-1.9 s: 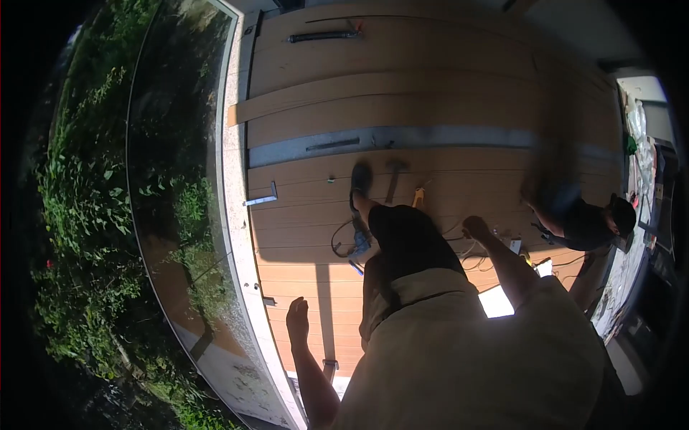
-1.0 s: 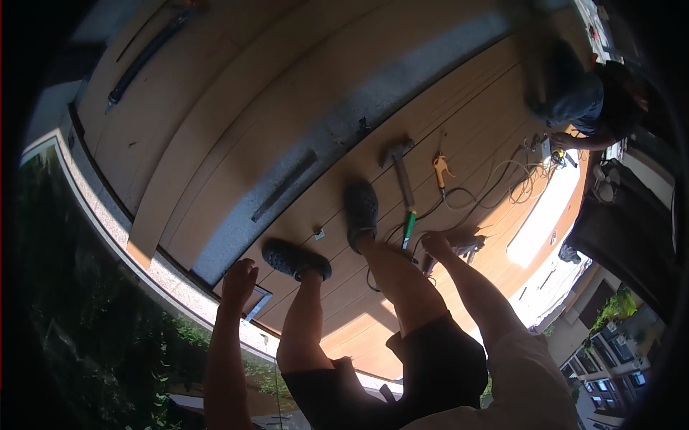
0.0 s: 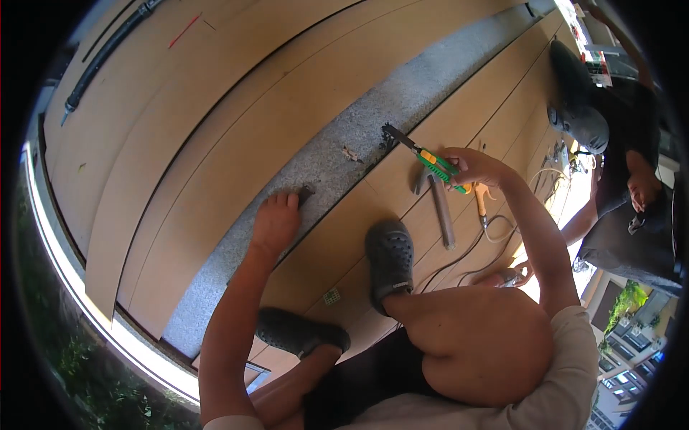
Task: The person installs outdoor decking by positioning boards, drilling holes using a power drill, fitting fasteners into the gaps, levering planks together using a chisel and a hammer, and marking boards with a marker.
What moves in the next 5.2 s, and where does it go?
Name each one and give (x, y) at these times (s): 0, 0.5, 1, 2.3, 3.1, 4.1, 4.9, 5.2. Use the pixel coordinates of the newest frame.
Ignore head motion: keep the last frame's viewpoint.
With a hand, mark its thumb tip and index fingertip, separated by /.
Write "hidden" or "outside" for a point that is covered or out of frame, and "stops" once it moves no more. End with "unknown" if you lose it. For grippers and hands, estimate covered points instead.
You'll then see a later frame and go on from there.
green and yellow utility knife: (428, 159) (382, 149) (368, 157) (402, 117) (394, 165) (374, 156) (465, 150) (460, 143)
left hand: (294, 213)/(291, 201) (295, 208)/(287, 205) (423, 181)/(403, 149) (367, 177)/(363, 173) (345, 177)/(338, 167) (151, 337)/(146, 327) (342, 161)/(341, 155) (343, 167)/(346, 160)
right hand: (453, 178)/(442, 163) (395, 148)/(399, 139) (387, 152)/(387, 143) (413, 127)/(420, 126) (401, 164)/(404, 177) (378, 177)/(385, 162) (458, 162)/(465, 166) (457, 155)/(467, 154)

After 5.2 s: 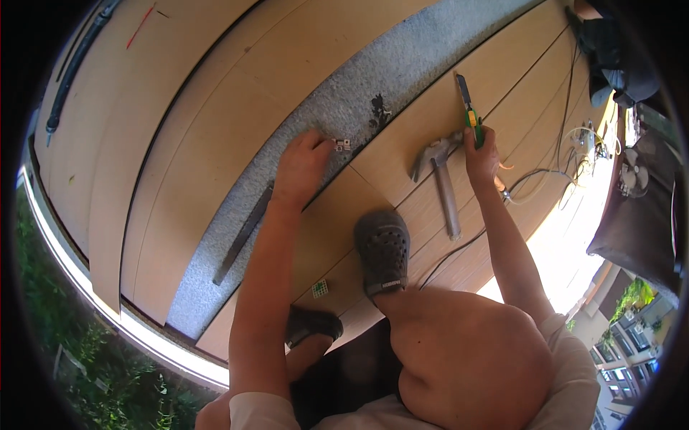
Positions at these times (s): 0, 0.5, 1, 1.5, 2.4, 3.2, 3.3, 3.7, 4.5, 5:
small metal decking clip: (341, 144) (345, 144) (340, 149) (348, 154) (346, 160) stops
left hand: (326, 148)/(329, 141) (337, 150)/(338, 140) (331, 156)/(334, 145) (342, 158)/(346, 150) (336, 164)/(337, 162) (338, 165)/(338, 162) (338, 164)/(338, 162) (338, 167)/(338, 166) stops
right hand: (467, 130)/(479, 129) (464, 139)/(476, 133) (429, 161)/(435, 149) (412, 166)/(412, 155) (363, 152)/(361, 150) stops

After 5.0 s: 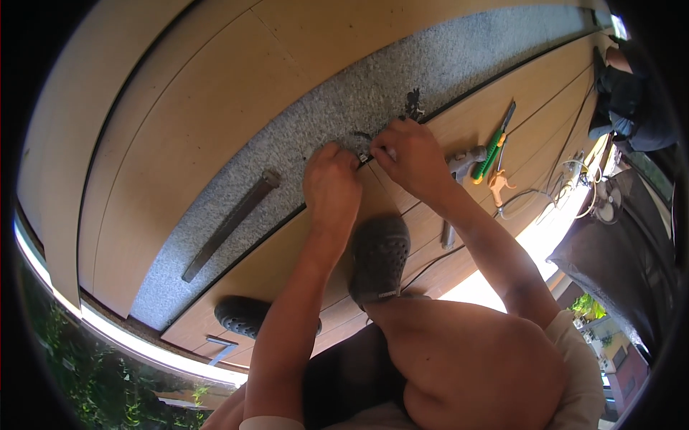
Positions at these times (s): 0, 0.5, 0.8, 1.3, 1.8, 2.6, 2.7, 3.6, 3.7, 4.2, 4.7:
blue corded power drill: hidden hidden hidden hidden hidden hidden hidden (412, 300) (412, 300) (402, 292) (449, 269)
left hand: (347, 162)/(351, 160) (341, 167)/(340, 161) (348, 164)/(352, 158) (348, 163)/(353, 158) (277, 228)/(273, 225) (212, 328)/(210, 333) (191, 319)/(187, 326) (116, 320)/(111, 312) (111, 320)/(106, 312) (142, 312)/(135, 302) (152, 291)/(147, 288)
right hand: (380, 150)/(382, 149) (385, 158)/(381, 150) (383, 153)/(381, 149) (386, 154)/(381, 148) (394, 164)/(388, 156) (424, 220)/(423, 211) (425, 239)/(424, 231) (395, 312)/(406, 311) (377, 315)/(389, 311) (406, 302)/(418, 289) (438, 277)/(455, 268)

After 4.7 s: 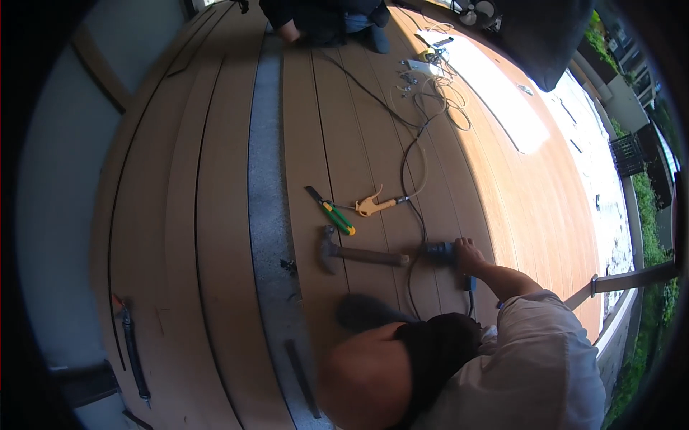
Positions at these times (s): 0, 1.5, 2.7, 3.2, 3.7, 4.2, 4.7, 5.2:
left hand: outside (372, 395)/(371, 399) outside unknown
right hand: (458, 265)/(458, 246) (306, 261)/(282, 240) outside/(379, 423) (595, 360)/(588, 365) outside (616, 389)/(610, 394) (638, 273)/(634, 277) (640, 208)/(640, 209)

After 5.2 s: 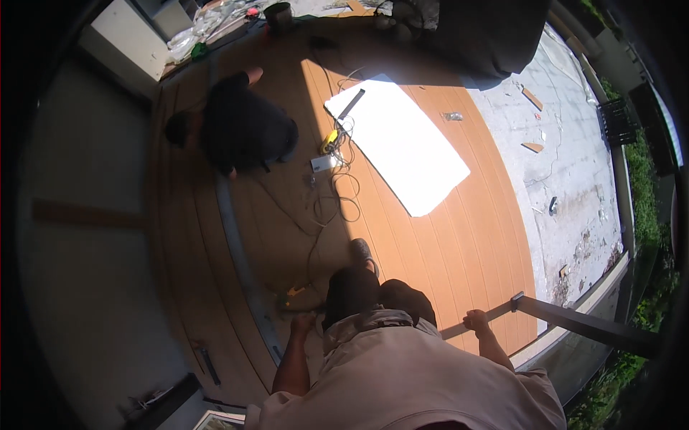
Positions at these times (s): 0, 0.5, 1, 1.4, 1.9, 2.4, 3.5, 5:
left hand: (314, 313)/(314, 320) (317, 183)/(316, 186) (323, 113)/(318, 108) (277, 55)/(277, 59) (235, 60)/(237, 65) (240, 46)/(242, 49) (233, 23)/(236, 23) (256, 15)/(258, 16)
right hand: (468, 314)/(466, 316) (454, 216)/(453, 220) (399, 38)/(398, 42) (357, 22)/(360, 25) (329, 19)/(330, 21) outside (207, 47)/(206, 49) (195, 29)/(193, 32)

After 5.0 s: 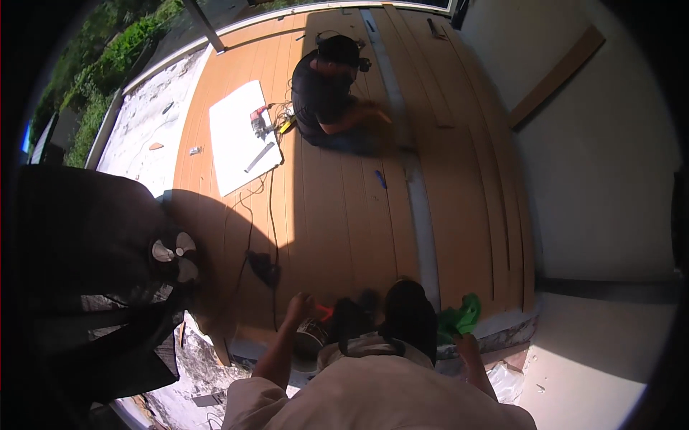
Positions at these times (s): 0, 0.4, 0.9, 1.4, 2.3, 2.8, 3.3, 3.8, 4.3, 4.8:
green plastic bag: (459, 320) (393, 178) (255, 79) (250, 65) outside outside outside outside outside outside
left hand: (313, 300)/(312, 299) (295, 274)/(295, 276) (247, 156)/(249, 161) (260, 101)/(264, 101) (262, 7)/(264, 6) outside outside outside outside outside
right hand: (454, 335)/(460, 337) (381, 228)/(392, 236) (256, 118)/(275, 120) (216, 77)/(227, 83) (271, 13)/(275, 11) outside outside outside outside outside

